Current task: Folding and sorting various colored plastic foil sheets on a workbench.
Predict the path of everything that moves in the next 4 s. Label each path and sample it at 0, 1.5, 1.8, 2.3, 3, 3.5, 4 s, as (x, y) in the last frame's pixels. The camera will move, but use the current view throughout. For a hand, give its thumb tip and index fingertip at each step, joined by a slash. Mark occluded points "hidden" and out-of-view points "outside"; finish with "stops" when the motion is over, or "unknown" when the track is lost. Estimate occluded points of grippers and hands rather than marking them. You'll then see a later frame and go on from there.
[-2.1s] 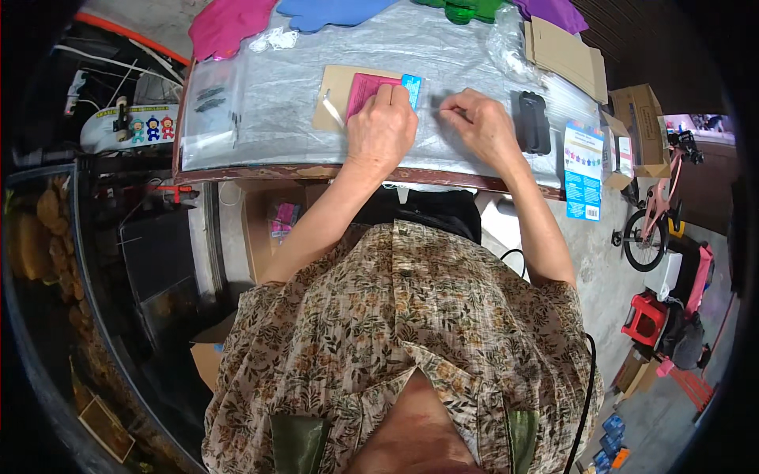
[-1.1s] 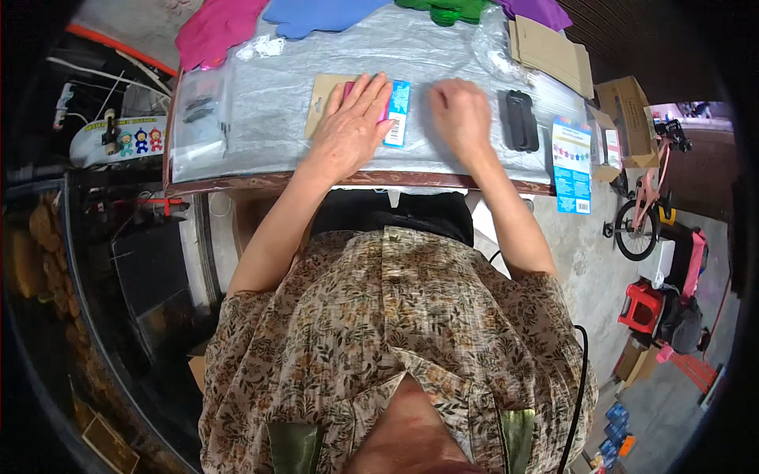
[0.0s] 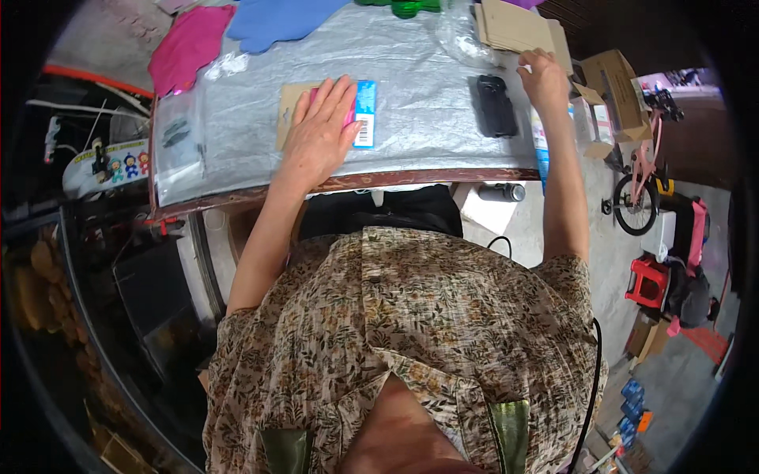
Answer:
packaged pink foil balloons with cardboard backing: (328, 115) (327, 115) (326, 115) (329, 115) (327, 117) (336, 110) (335, 94)
left hand: (358, 123)/(351, 86) (363, 124)/(359, 88) (361, 124)/(367, 93) (361, 126)/(367, 96) (360, 124)/(363, 94) (361, 107)/(360, 77) (348, 58)/(346, 54)
right hand: (522, 68)/(523, 61) (403, 89)/(400, 83) (399, 93)/(401, 86) (392, 86)/(395, 81) (519, 60)/(519, 51) (422, 105)/(415, 90) (395, 78)/(390, 78)

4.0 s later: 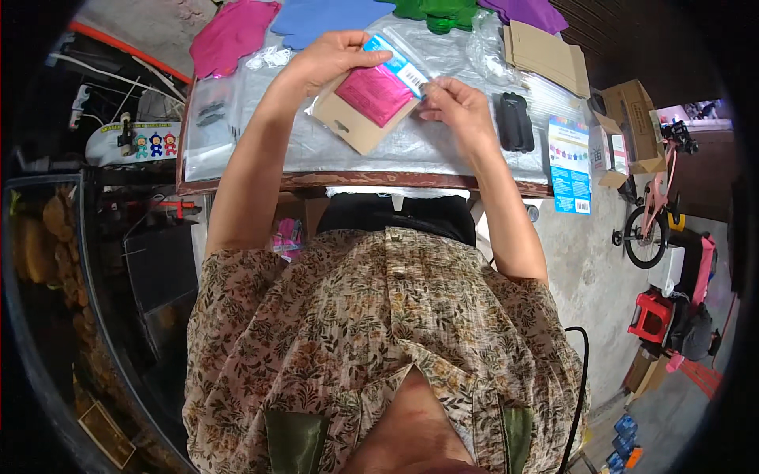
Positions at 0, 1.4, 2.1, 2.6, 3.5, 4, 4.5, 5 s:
packaged pink foil balloons with cardboard backing: (370, 95) (420, 143) (425, 150) (411, 113) (404, 123) (405, 124) (405, 121) (411, 105)
left hand: (385, 63)/(383, 60) (415, 91)/(423, 89) (419, 103)/(426, 91) (397, 66)/(407, 62) (383, 88)/(390, 80) (355, 108)/(381, 95) (371, 88)/(370, 75) (385, 55)/(386, 60)
right hand: (427, 86)/(421, 87) (439, 93)/(433, 75) (489, 47)/(491, 44) (626, 252)/(625, 241) (425, 90)/(421, 82) (435, 100)/(421, 87) (451, 117)/(428, 90) (438, 71)/(437, 77)

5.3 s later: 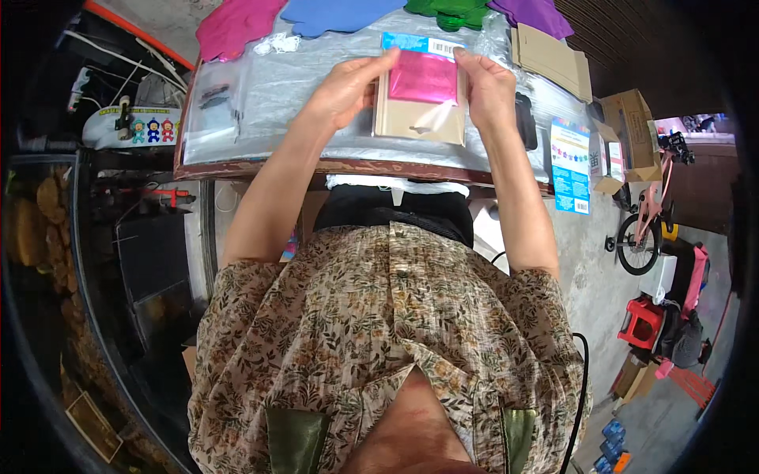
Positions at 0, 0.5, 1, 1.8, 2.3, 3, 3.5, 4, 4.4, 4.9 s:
packaged pink foil balloons with cardboard backing: (421, 89) (417, 59) (412, 73) (398, 90) (376, 62) (395, 80) (401, 93) (402, 94) (381, 83) (429, 96)
left hand: (392, 46)/(397, 57) (382, 40)/(390, 42) (373, 45)/(385, 47) (370, 65)/(381, 60) (344, 41)/(364, 34) (374, 71)/(386, 61) (391, 94)/(394, 85) (404, 81)/(402, 74) (378, 61)/(375, 54) (413, 107)/(412, 99)
right hand: (458, 52)/(453, 59) (444, 44)/(438, 54) (450, 75)/(445, 77) (440, 99)/(431, 103) (426, 113)/(420, 97) (426, 102)/(410, 85) (425, 111)/(422, 114) (430, 111)/(419, 107) (457, 121)/(451, 103) (460, 76)/(457, 75)

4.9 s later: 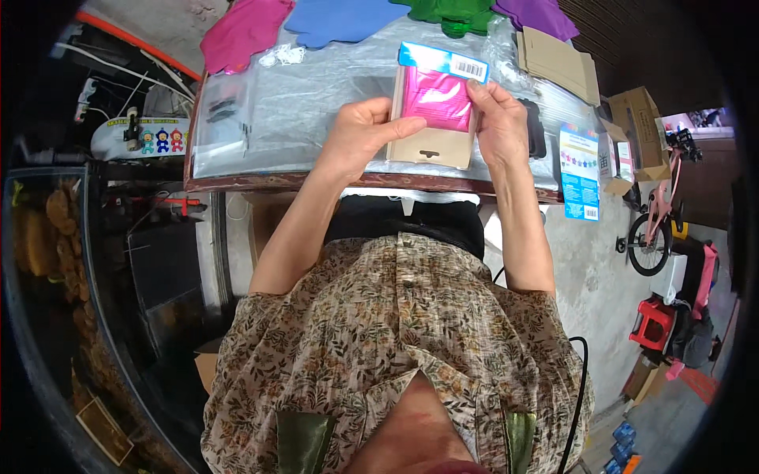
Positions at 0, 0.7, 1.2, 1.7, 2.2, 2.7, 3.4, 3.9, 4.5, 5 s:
packaged pink foil balloons with cardboard backing: (436, 105) (377, 98) (261, 265) (290, 236) stops
pink star foil balloon: (243, 33) (243, 33) (243, 33) (243, 33) (243, 33) (243, 33) (244, 26) (247, 30) (108, 49) (385, 14)
left hand: (421, 119)/(420, 111) (334, 78)/(340, 65) (250, 274)/(255, 270) (305, 262)/(305, 257) (235, 58)/(232, 52) (277, 41)/(265, 46) (263, 34)/(262, 35) (246, 22)/(246, 21) (91, 33)/(87, 33) (380, 78)/(386, 70)
right hand: (467, 86)/(464, 84) (422, 107)/(418, 106) (457, 114)/(449, 111) (471, 127)/(466, 125) (446, 127)/(442, 125) (409, 112)/(404, 103) (288, 36)/(270, 29) (267, 38)/(268, 29) (257, 34)/(262, 15) outside

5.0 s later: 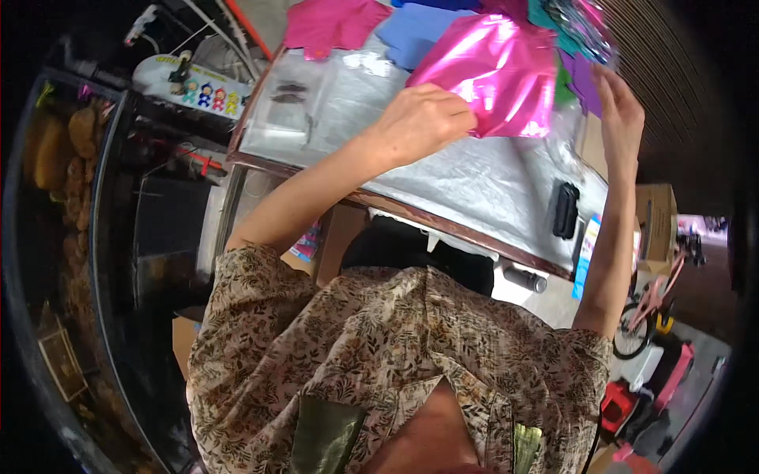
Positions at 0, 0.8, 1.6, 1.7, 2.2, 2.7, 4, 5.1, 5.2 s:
pink star foil balloon: (492, 77) (466, 133) stops
light blue star foil balloon: (415, 33) (415, 33) (415, 33) (415, 33) (439, 34) (439, 36) outside (460, 137) (464, 142)
left hand: (458, 128)/(466, 122) (412, 106)/(422, 101) (443, 63)/(435, 61) (442, 67)/(434, 63) (442, 67)/(429, 61) (441, 65)/(443, 59) outside (469, 127)/(474, 119) (503, 94)/(503, 84)
right hand: (597, 80)/(596, 64) (480, 174)/(483, 143) (492, 141)/(490, 112) (485, 111)/(481, 83) (472, 91)/(472, 63) (464, 88)/(459, 70) (420, 64)/(429, 44) (487, 161)/(507, 134) (489, 165)/(509, 138)

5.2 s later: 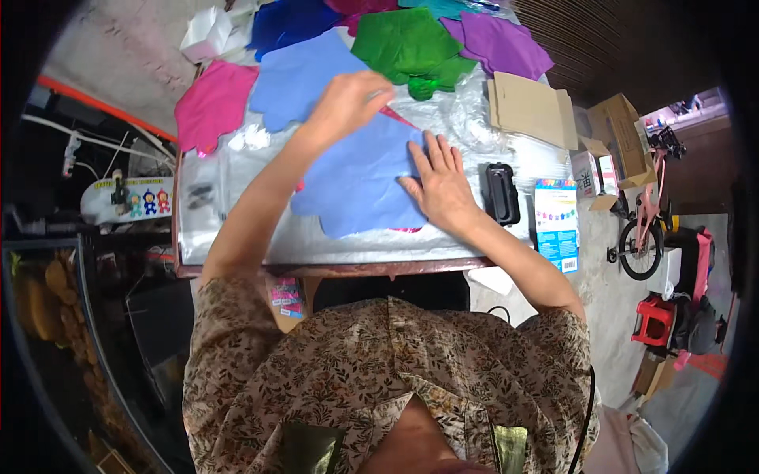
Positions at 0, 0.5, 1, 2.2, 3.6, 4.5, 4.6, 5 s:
light blue star foil balloon: (365, 175) (384, 174) stops
green star foil balloon: (409, 47) (409, 44) (409, 52) (345, 49) (391, 197) stops
purple star foil balloon: (503, 47) (503, 47) (503, 47) (503, 47) (509, 53) (526, 42) (504, 13) (399, 128)
left hand: (391, 102)/(388, 90) (429, 74)/(415, 69) (414, 62)/(406, 58) (348, 121)/(346, 115) (513, 58)/(505, 60) (518, 18)/(515, 15) outside (374, 194)/(379, 184)
right hand: (406, 180)/(417, 143) (493, 91)/(496, 66) (457, 68)/(448, 49) (419, 69)/(427, 48) (543, 42)/(542, 44) (502, 56)/(503, 46) (492, 58)/(499, 50) (504, 46)/(507, 36)

